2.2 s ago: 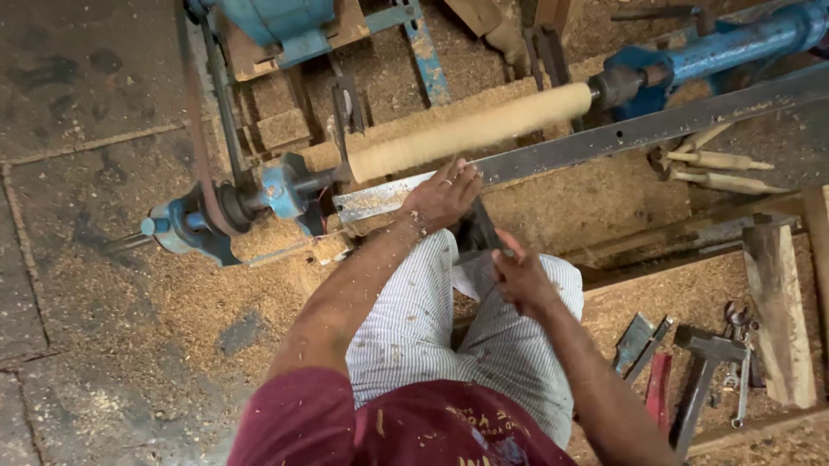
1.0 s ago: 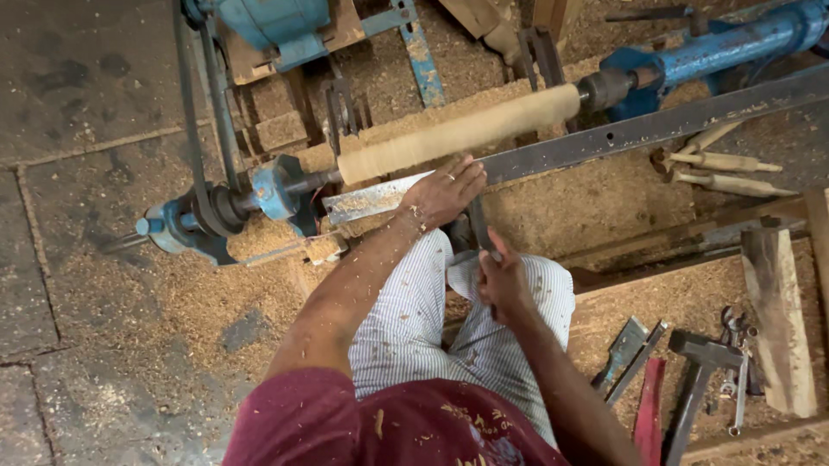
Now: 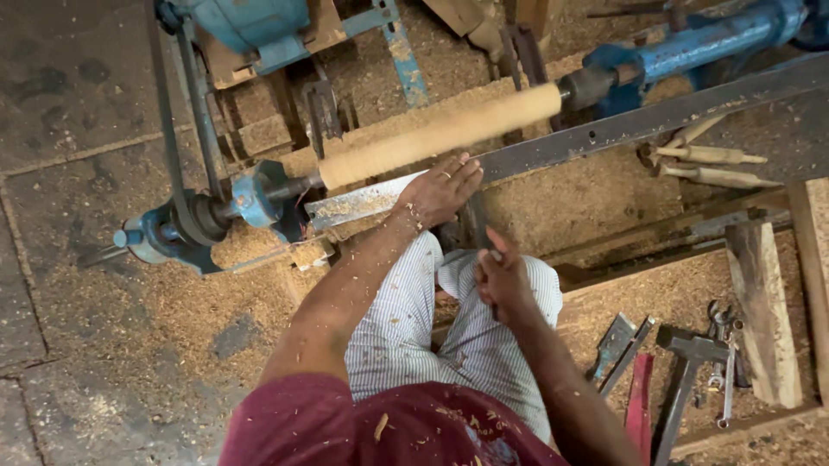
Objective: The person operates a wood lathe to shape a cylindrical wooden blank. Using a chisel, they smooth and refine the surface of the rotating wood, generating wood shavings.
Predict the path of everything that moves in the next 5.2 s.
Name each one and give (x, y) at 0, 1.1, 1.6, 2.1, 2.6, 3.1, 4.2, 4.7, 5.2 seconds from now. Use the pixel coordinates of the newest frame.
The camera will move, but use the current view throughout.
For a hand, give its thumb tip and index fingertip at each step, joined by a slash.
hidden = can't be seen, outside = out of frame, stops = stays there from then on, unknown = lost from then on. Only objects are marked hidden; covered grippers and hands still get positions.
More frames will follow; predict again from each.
long flat steel chisel: (479, 223) (494, 205) (497, 210) (487, 215) (495, 212) (503, 214) (506, 210) (518, 197) (515, 204)
left hand: (451, 216)/(477, 171) (466, 184)/(468, 161) (469, 181)/(482, 160) (470, 186)/(490, 162) (471, 186)/(482, 162) (481, 193)/(487, 162) (486, 181)/(492, 155) (486, 180)/(489, 154) (493, 177)/(504, 152)
right hand: (482, 253)/(486, 229) (516, 229)/(505, 206) (512, 237)/(506, 215) (486, 245)/(490, 220) (506, 243)/(503, 219) (516, 240)/(507, 215) (518, 237)/(513, 214) (541, 223)/(527, 202) (529, 233)/(526, 211)

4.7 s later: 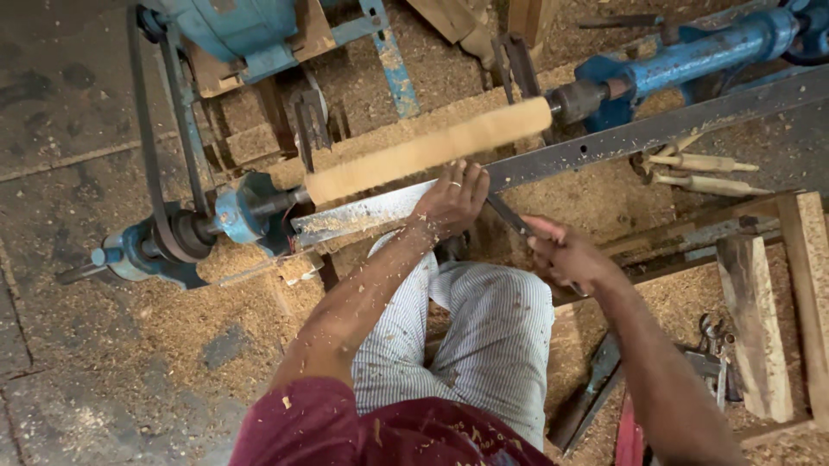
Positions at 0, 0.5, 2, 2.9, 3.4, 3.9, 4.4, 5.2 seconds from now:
long flat steel chisel: (508, 215) (505, 221) (512, 215) (490, 223) (503, 222) (504, 217) (504, 224) (592, 221)
left hand: (476, 196)/(479, 170) (483, 193)/(495, 168) (486, 188)/(495, 162) (467, 193)/(486, 170) (474, 197)/(488, 172) (482, 191)/(507, 165) (484, 190)/(505, 169) (495, 211)/(523, 193)
right hand: (531, 243)/(517, 220) (519, 252)/(517, 227) (528, 243)/(519, 222) (496, 253)/(500, 229) (519, 248)/(516, 224) (507, 249)/(509, 225) (511, 256)/(515, 230) (588, 257)/(589, 238)

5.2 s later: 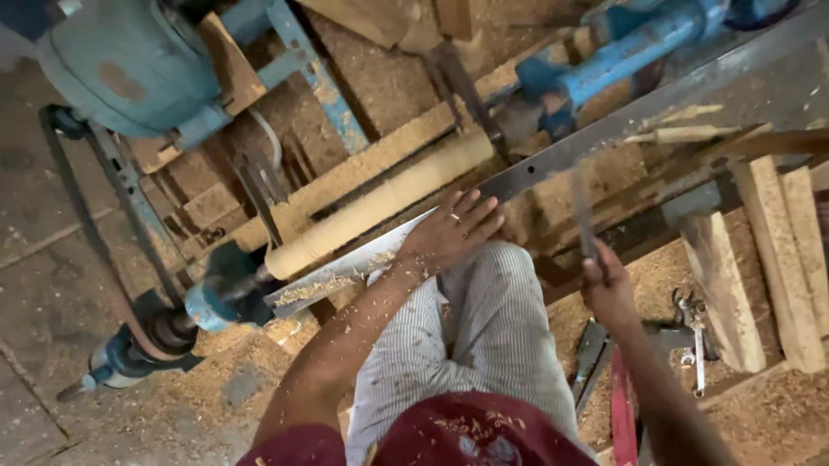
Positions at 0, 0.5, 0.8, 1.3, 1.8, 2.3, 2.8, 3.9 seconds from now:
long flat steel chisel: (584, 223) (579, 230) (515, 205) (506, 232) (507, 227) (497, 211) (493, 216) (494, 223)
left hand: (475, 236)/(501, 214) (545, 232)/(535, 222) (526, 230)/(515, 229) (481, 211)/(505, 186) (478, 210)/(487, 184) (468, 187)/(482, 159) (469, 197)/(481, 168) (469, 195)/(493, 168)
right hand: (583, 264)/(583, 240) (597, 273)/(622, 266) (528, 269)/(520, 256) (516, 260)/(519, 233) (516, 253)/(510, 227) (511, 242)/(508, 215) (505, 246)/(496, 220) (496, 253)/(499, 223)

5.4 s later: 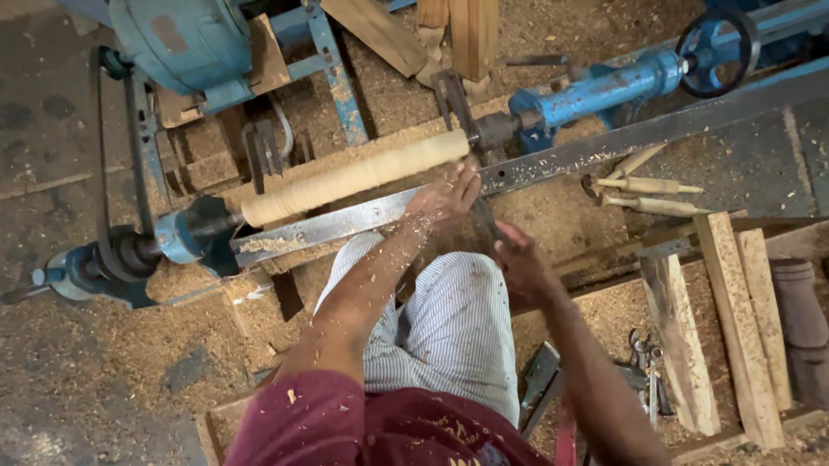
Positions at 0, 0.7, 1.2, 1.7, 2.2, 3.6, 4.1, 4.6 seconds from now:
long flat steel chisel: (486, 220) (483, 223) (474, 224) (483, 221) (469, 228) (474, 224) (464, 231) (457, 231)
left hand: (465, 199)/(473, 176) (462, 199)/(474, 175) (459, 200)/(475, 177) (455, 202)/(463, 180) (444, 209)/(463, 185) (447, 207)/(454, 185) stops
right hand: (497, 244)/(491, 223) (491, 247)/(486, 225) (476, 248)/(476, 225) (502, 242)/(494, 224) (477, 255)/(473, 234) (488, 249)/(481, 228) (467, 258)/(472, 238) (460, 258)/(467, 239)

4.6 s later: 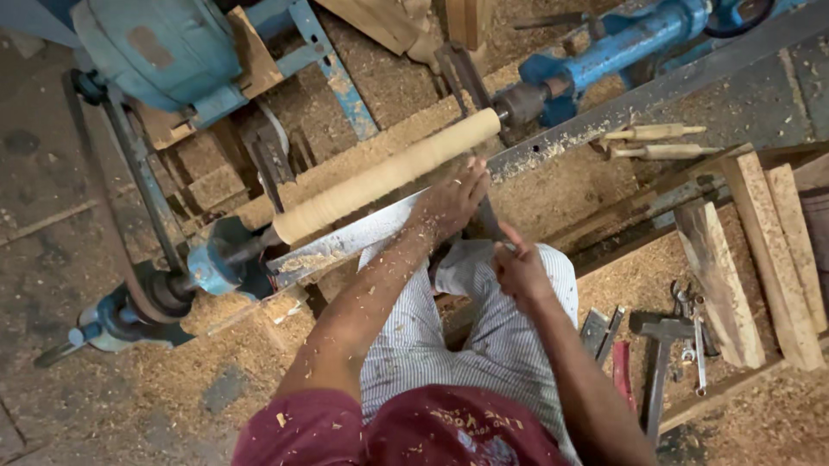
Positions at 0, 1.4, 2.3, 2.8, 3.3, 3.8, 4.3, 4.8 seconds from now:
long flat steel chisel: (490, 220) (503, 214) (512, 210) (479, 222) (478, 223) (470, 228) (469, 228) (480, 225)
left hand: (476, 199)/(483, 171) (482, 195)/(492, 167) (492, 185)/(501, 160) (457, 202)/(471, 176) (454, 209)/(456, 181) (444, 212)/(462, 184) (448, 208)/(462, 183) (450, 209)/(452, 185)
right hand: (497, 247)/(498, 226) (515, 241)/(514, 219) (526, 233)/(520, 210) (490, 247)/(489, 224) (502, 243)/(491, 222) (480, 256)/(479, 232) (479, 258)/(478, 233) (498, 245)/(489, 223)

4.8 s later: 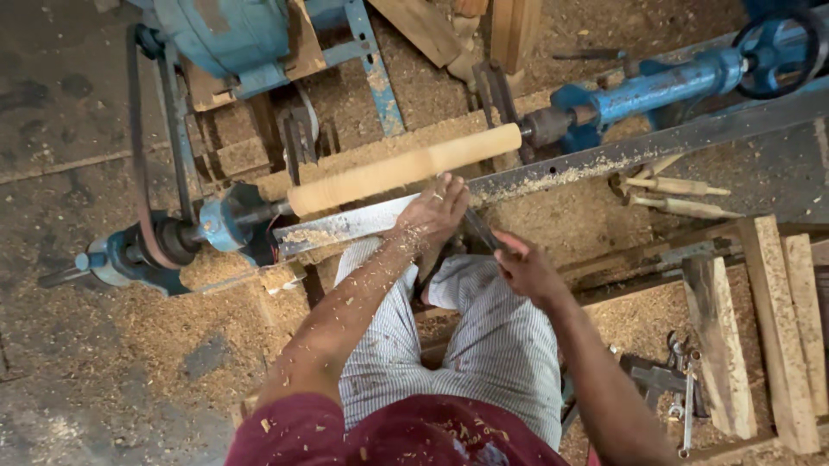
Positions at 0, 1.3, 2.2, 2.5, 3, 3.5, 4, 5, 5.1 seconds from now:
long flat steel chisel: (482, 230) (493, 222) (503, 221) (495, 219) (509, 222) (513, 217) (521, 216) (528, 217) (532, 217)
left hand: (456, 210)/(463, 186) (474, 199)/(494, 174) (486, 191)/(498, 168) (483, 194)/(501, 169) (490, 195)/(497, 171) (488, 193)/(496, 169) (503, 188)/(518, 164) (516, 189)/(522, 163) (516, 190)/(522, 164)
right hand: (496, 252)/(492, 231) (493, 248)/(497, 227) (510, 243)/(508, 224) (496, 245)/(501, 225) (519, 249)/(516, 229) (529, 241)/(522, 222) (530, 238)/(527, 218) (536, 241)/(536, 220) (541, 242)/(539, 220)

